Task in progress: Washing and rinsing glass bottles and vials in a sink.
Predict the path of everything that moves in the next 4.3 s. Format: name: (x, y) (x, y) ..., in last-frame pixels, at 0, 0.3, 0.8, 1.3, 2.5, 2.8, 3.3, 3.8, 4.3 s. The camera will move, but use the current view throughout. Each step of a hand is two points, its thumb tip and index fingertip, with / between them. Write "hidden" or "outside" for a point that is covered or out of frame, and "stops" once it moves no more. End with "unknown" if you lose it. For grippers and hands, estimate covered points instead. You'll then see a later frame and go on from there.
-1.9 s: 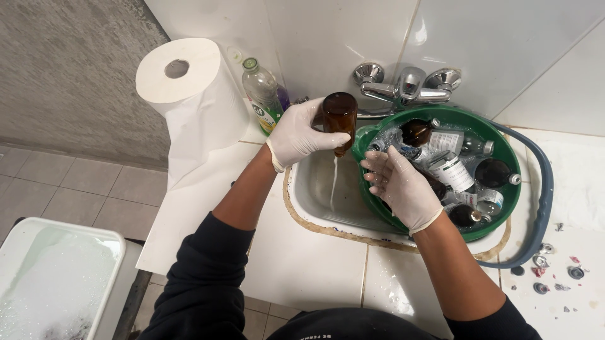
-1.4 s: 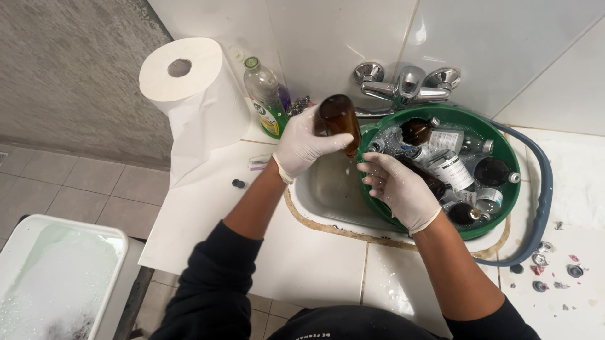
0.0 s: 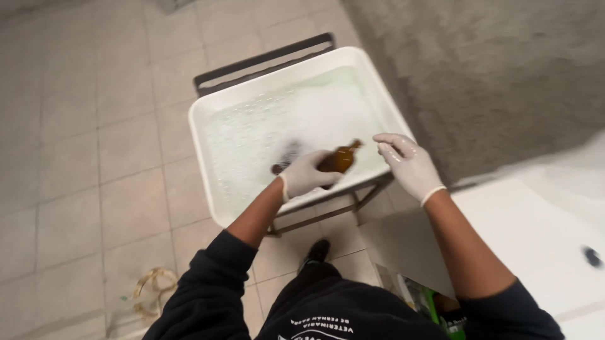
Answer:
amber glass bottle without label: (339, 159) (251, 152) (252, 159) hidden (254, 163) (256, 156) (258, 159) (258, 156) (261, 154)
left hand: (340, 178)/(337, 158) (256, 165)/(245, 159) (248, 168)/(248, 169) (252, 170)/(247, 169) (262, 176)/(249, 171) (270, 168)/(258, 159) (258, 166)/(256, 165) stops
right hand: (382, 147)/(375, 141) (328, 155)/(328, 153) (313, 152)/(315, 152) (309, 140)/(309, 140) (300, 142)/(301, 144) (271, 158)/(270, 157) (279, 160)/(277, 160) (281, 159)/(280, 158) (288, 153)/(287, 152)

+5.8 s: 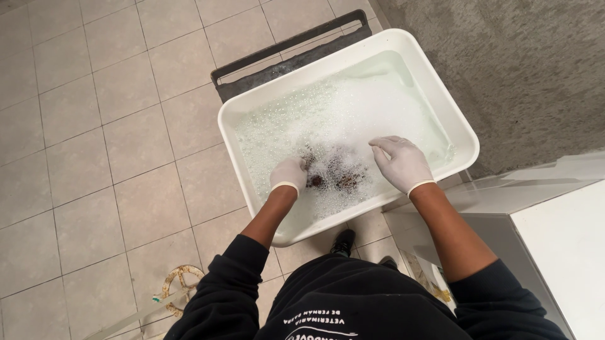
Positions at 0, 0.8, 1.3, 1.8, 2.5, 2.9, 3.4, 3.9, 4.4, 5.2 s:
left hand: (303, 171)/(304, 170) (426, 237)/(422, 216) outside outside outside outside outside outside outside outside
right hand: (377, 150)/(371, 144) (488, 244)/(478, 220) outside outside outside outside outside outside outside outside

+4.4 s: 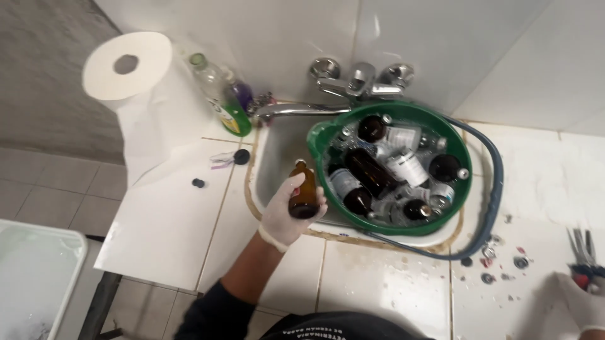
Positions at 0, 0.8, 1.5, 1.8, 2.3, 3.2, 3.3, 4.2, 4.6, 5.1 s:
amber glass bottle with red label: (302, 192) (394, 192) (409, 197) (412, 200) (414, 193) (406, 198) (405, 196) (409, 193) (413, 199) (416, 200)
silver bottle cap: (301, 162) (407, 154) (422, 164) (427, 165) (429, 161) (414, 168) (414, 166) (417, 161) (421, 163) (427, 164)
left hand: (297, 172)/(306, 172) (392, 176)/(404, 169) (416, 182)/(419, 178) (418, 184)/(424, 177) (419, 186)/(418, 173) (415, 190)/(413, 179) (415, 188)/(411, 174) (416, 182)/(410, 168) (422, 183)/(421, 174) (423, 183)/(426, 179)
right hand: (547, 263)/(561, 272) (432, 215)/(439, 199) (415, 220)/(419, 214) (429, 213)/(433, 205) (422, 214)/(425, 207) (415, 219)/(418, 212) (415, 215)/(418, 208) (421, 224)/(414, 213) (426, 228)/(423, 220) (430, 226)/(429, 219)

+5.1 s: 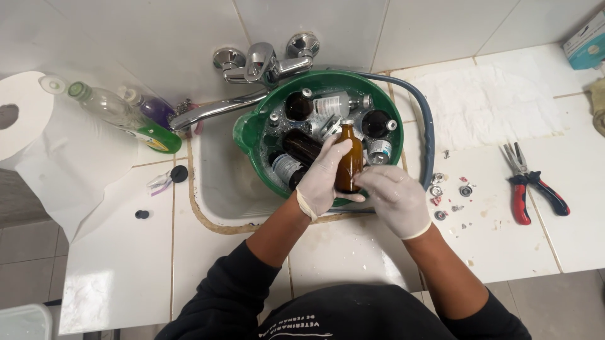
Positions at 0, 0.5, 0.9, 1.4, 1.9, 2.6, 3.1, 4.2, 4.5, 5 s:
amber glass bottle with red label: (349, 161) (359, 166) (358, 161) (360, 161) (361, 159) (362, 161) (368, 167) (304, 124) (310, 179) (321, 156)
silver bottle cap: (347, 122) (362, 127) (363, 123) (365, 123) (365, 125) (362, 123) (371, 126) (289, 89) (296, 143) (312, 117)
left hand: (347, 142)/(354, 137) (354, 146)/(365, 142) (360, 144)/(365, 137) (361, 144)/(363, 135) (365, 147)/(363, 137) (359, 145)/(366, 137) (360, 144)/(388, 154) (312, 115)/(320, 121) (284, 148)/(297, 143) (318, 144)/(321, 137)
right hand: (364, 182)/(359, 175) (371, 171)/(369, 165) (370, 178)/(368, 170) (373, 180)/(365, 172) (374, 188)/(362, 177) (379, 191)/(368, 181) (389, 185)/(382, 177) (517, 184)/(520, 185) (525, 178)/(540, 169) (509, 200)/(542, 196)

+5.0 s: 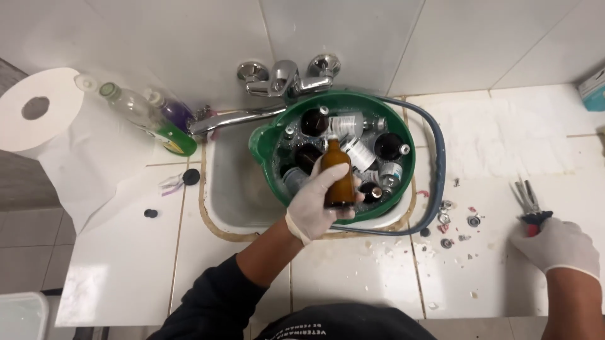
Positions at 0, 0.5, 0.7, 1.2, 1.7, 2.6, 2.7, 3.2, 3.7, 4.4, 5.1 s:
amber glass bottle with red label: (337, 176) (351, 207) (351, 211) (355, 214) (357, 213) (347, 225) (351, 214) (357, 227) (378, 235) (357, 220) (358, 223)
pliers with red and dark blue handles: (535, 217) (450, 192) (400, 202) (401, 209) (402, 210) (397, 247) (402, 234) (395, 199) (403, 199) (404, 212) (406, 218)
silver bottle cap: (332, 137) (363, 174) (361, 182) (369, 192) (372, 191) (376, 220) (377, 200) (367, 193) (391, 212) (376, 194) (377, 200)
left hand: (336, 164)/(338, 157) (364, 218)/(358, 181) (363, 230)/(363, 190) (364, 238)/(362, 195) (363, 237)/(364, 191) (334, 247)/(369, 216) (348, 245)/(375, 205) (355, 243)/(376, 229) (375, 263)/(396, 234) (363, 248)/(369, 221) (358, 254)/(364, 227)
right hand: (514, 237)/(546, 237) (448, 229)/(447, 203) (417, 230)/(415, 212) (417, 231)/(427, 215) (418, 223)/(422, 200) (413, 285)/(407, 268) (407, 262)/(404, 236) (384, 215)/(385, 200) (387, 209)/(397, 192) (403, 231)/(413, 192) (405, 234)/(417, 207)

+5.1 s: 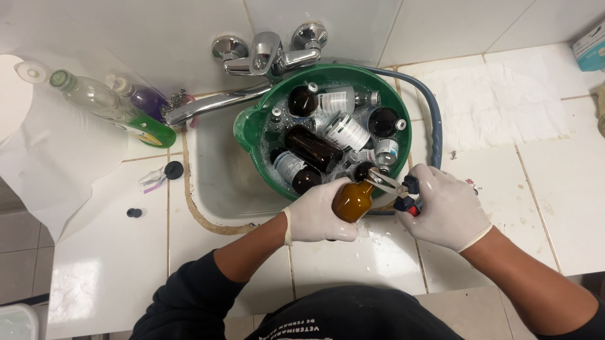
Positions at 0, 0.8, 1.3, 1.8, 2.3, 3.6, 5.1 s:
amber glass bottle with red label: (354, 201) (343, 205) (367, 180) (415, 219) (445, 246) (422, 191) (324, 161)
pliers with red and dark blue handles: (406, 194) (402, 233) (414, 209) (490, 208) (473, 215) (538, 202) (492, 194)
silver bottle cap: (372, 176) (374, 202) (414, 165) hidden hidden (451, 164) (451, 164)
left hand: (355, 233)/(360, 204) (324, 228)/(347, 208) (375, 209)/(383, 178) (421, 247)/(436, 224) (444, 267)/(457, 259) (437, 219)/(435, 197) (237, 174)/(252, 162)
right hand: (402, 208)/(413, 180) (410, 265)/(408, 251) (404, 244)/(404, 225) (460, 210)/(470, 211) (467, 220)/(456, 223) (517, 198)/(539, 220) (327, 160)/(326, 127)

